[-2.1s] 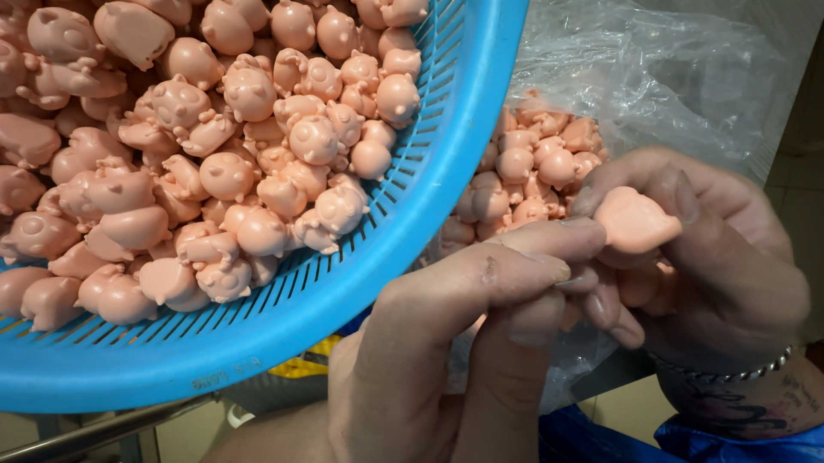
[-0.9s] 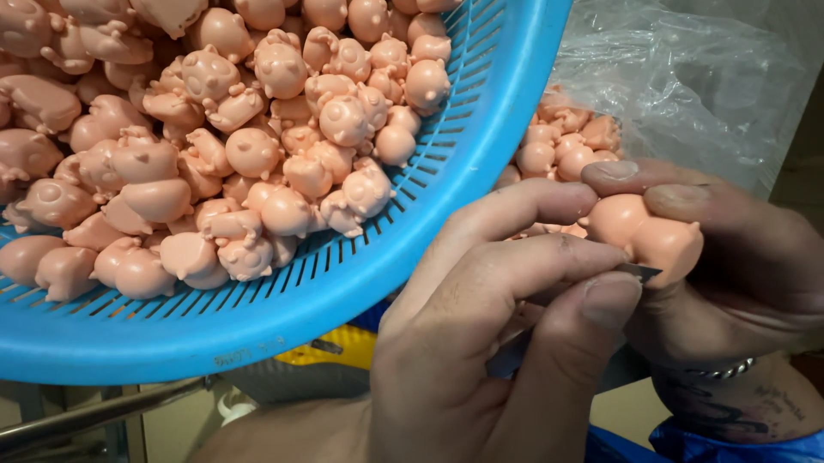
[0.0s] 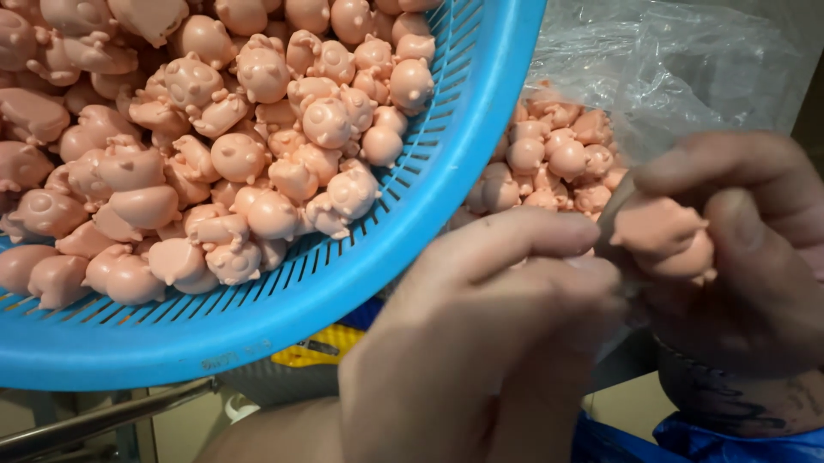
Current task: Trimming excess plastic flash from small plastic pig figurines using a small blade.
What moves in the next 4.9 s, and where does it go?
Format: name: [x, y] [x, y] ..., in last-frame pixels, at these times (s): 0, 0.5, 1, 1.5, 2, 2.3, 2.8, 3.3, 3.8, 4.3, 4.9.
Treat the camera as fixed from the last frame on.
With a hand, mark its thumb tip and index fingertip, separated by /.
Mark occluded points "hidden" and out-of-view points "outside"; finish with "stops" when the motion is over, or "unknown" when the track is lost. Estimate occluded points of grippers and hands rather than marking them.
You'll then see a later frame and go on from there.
pink plastic pig figurine: [663, 238] [658, 242] [652, 246] [652, 247] [654, 249] [657, 251] [655, 255] [660, 255] [654, 254] [655, 247] [639, 263]
small metal trimming blade: [646, 270] [661, 270] [656, 262] [663, 269] [672, 275] [684, 283] [681, 285] [695, 299] [691, 297] [648, 269] [516, 306]
left hand: [622, 295]/[610, 263] [652, 286]/[631, 266] [647, 297]/[640, 267] [649, 305]/[647, 278] [654, 305]/[646, 277] [668, 314]/[654, 287] [663, 307]/[648, 285] [676, 317]/[675, 297] [667, 318]/[659, 296] [628, 298]/[606, 251] [564, 366]/[545, 276]
right hand: [733, 214]/[666, 165] [706, 271]/[641, 203] [663, 304]/[656, 206] [672, 305]/[666, 216] [672, 311]/[665, 219] [682, 314]/[674, 220] [666, 314]/[671, 238] [681, 310]/[675, 228] [669, 317]/[685, 238] [634, 295]/[675, 191] [612, 329]/[616, 301]

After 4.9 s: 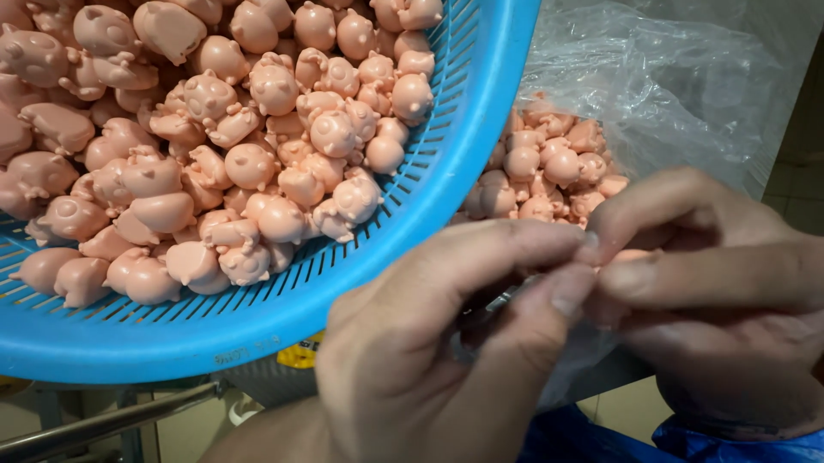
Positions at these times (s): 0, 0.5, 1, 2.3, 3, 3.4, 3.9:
pink plastic pig figurine: [631, 262] [644, 201] hidden [609, 226] [616, 236] [624, 234] [620, 244]
small metal trimming blade: [509, 297] [538, 305] hidden [547, 222] [607, 266] [594, 253] [602, 258]
left hand: [554, 352]/[534, 268] [541, 325]/[535, 271] [474, 190]/[462, 122] [534, 269]/[535, 232] [576, 285]/[594, 243] [567, 274]/[579, 229] [578, 280]/[574, 244]
right hand: [607, 327]/[610, 299] [646, 217]/[637, 131] [503, 356]/[525, 316] [615, 273]/[667, 189] [613, 296]/[652, 205] [623, 270]/[653, 192] [620, 264]/[644, 205]

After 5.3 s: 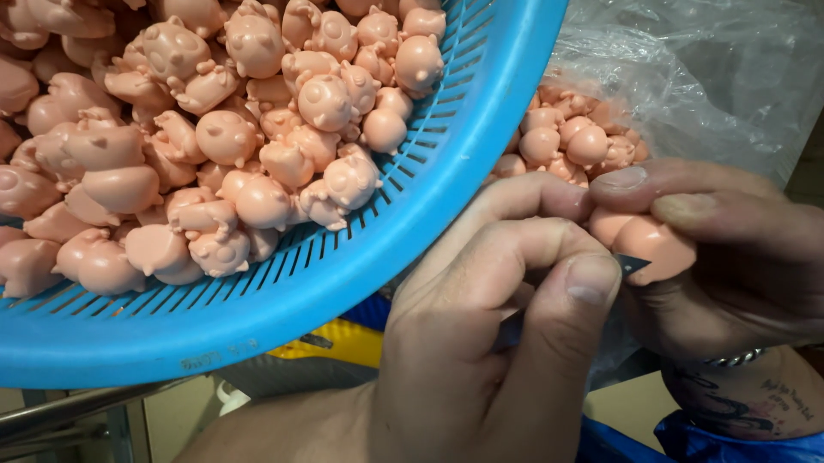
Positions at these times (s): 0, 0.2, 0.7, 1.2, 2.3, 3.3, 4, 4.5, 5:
pink plastic pig figurine: [644, 243] [637, 239] [641, 235] [646, 227] [645, 223] [641, 205] [633, 203] [692, 259] [690, 248]
small metal trimming blade: [631, 265] [623, 262] [622, 260] [633, 269] [629, 268] [621, 254] [624, 254] [687, 319] [643, 289]
left hand: [598, 279]/[605, 267] [596, 272]/[598, 265] [589, 269]/[592, 262] [600, 280]/[606, 274] [595, 282]/[600, 266] [595, 269]/[599, 248] [594, 268]/[594, 250] [657, 363]/[649, 329] [656, 306]/[661, 313]
right hand: [634, 252]/[677, 210] [626, 254]/[673, 206] [628, 247]/[681, 203] [634, 254]/[684, 191] [635, 248]/[680, 177] [652, 247]/[657, 210] [693, 240]/[668, 166] [757, 272]/[737, 174] [682, 303]/[736, 193]

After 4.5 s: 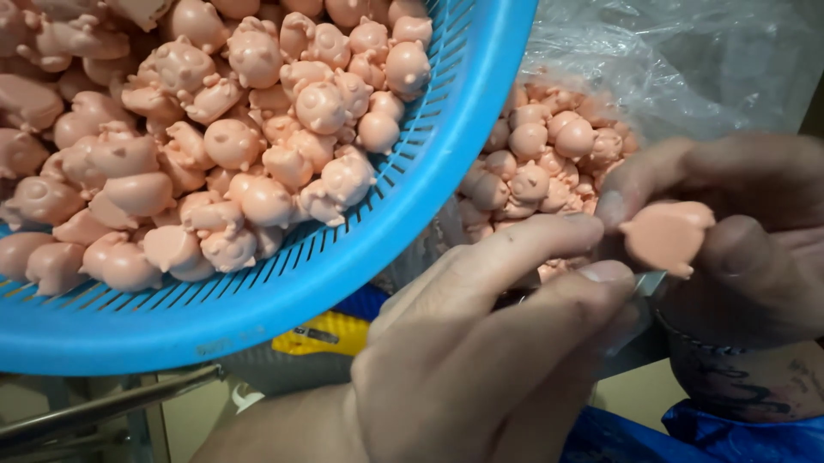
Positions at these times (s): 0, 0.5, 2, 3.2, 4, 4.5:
pink plastic pig figurine: [667, 234] [666, 225] [664, 249] [638, 241] [647, 244] [636, 239]
small metal trimming blade: [646, 282] [608, 258] [639, 276] [583, 244] [596, 248] [595, 242]
left hand: [624, 325]/[610, 292] [622, 273]/[624, 278] [623, 279]/[623, 271] [550, 284]/[551, 262] [568, 287]/[571, 266] [562, 284]/[566, 266]
right hand: [727, 243]/[702, 151] [664, 279]/[703, 169] [653, 290]/[654, 205] [633, 280]/[655, 202] [709, 231]/[623, 179] [691, 217]/[602, 185]

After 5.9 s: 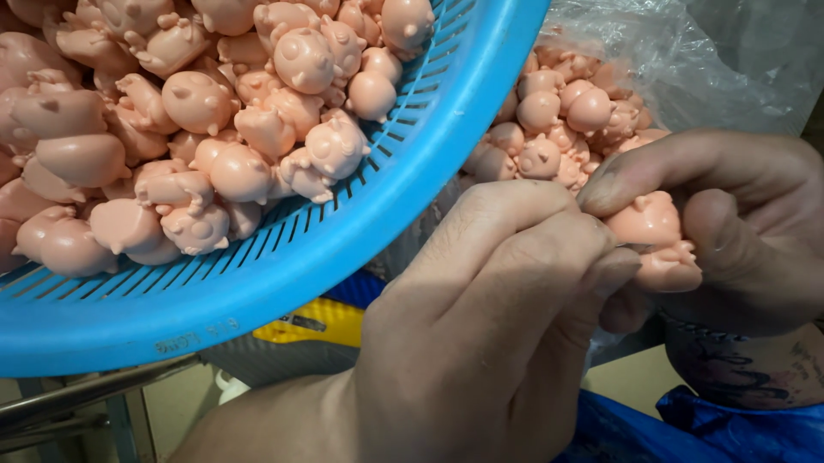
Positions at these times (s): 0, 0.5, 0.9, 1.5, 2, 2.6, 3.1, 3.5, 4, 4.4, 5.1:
pink plastic pig figurine: [654, 240] [650, 243] [655, 245] [648, 246] [645, 250] [649, 217] [668, 206] [664, 225] [656, 225] [652, 226] [646, 227]
small metal trimming blade: [640, 247] [629, 256] [632, 255] [623, 258] hidden hidden [613, 232] [625, 236] [628, 242] [634, 247] [638, 251]
left hand: [597, 276]/[607, 258] [601, 276]/[611, 258] [600, 268]/[614, 256] [620, 267]/[622, 256] [634, 281]/[645, 264] [629, 281]/[634, 271] [588, 288]/[591, 265] [578, 279]/[582, 265] [590, 256]/[596, 261] [606, 259]/[607, 271] [609, 269]/[618, 270]
right hand: [707, 216]/[601, 199] [699, 214]/[596, 205] [706, 214]/[598, 206] [692, 216]/[594, 210] [693, 219]/[595, 207] [715, 189]/[617, 172] [670, 254]/[720, 142] [646, 232]/[700, 164] [636, 236]/[684, 182] [632, 250]/[674, 187] [631, 265]/[659, 194]

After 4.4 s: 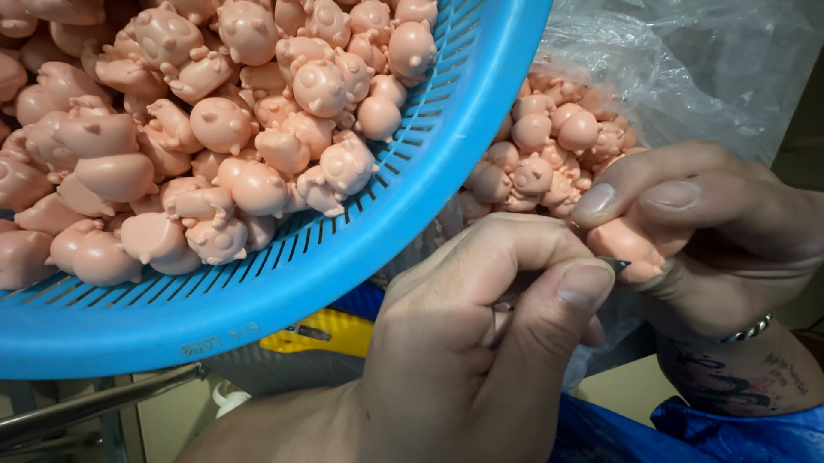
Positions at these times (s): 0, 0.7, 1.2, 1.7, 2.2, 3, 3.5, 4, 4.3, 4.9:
pink plastic pig figurine: [637, 243] [632, 245] [630, 242] [631, 243] [630, 243] [622, 219] [633, 200] [627, 216] [632, 228] [629, 232]
small metal trimming blade: [617, 265] [621, 268] [624, 272] [631, 282] [641, 291] [632, 273] [620, 262] [614, 256] [625, 268] [623, 267]
left hand: [592, 275]/[594, 285] [595, 285]/[604, 285] [594, 283]/[606, 284] [599, 291]/[610, 287] [610, 299]/[624, 291] [604, 291]/[604, 290] [591, 282]/[593, 276] [586, 280]/[582, 268] [596, 283]/[592, 270] [591, 283]/[597, 274]
right hand: [620, 266]/[655, 208] [619, 279]/[642, 214] [624, 278]/[637, 210] [618, 270]/[637, 210] [618, 267]/[630, 210] [627, 256]/[644, 207] [654, 242]/[690, 202] [643, 261]/[656, 162] [651, 262]/[649, 180] [649, 270]/[642, 186]

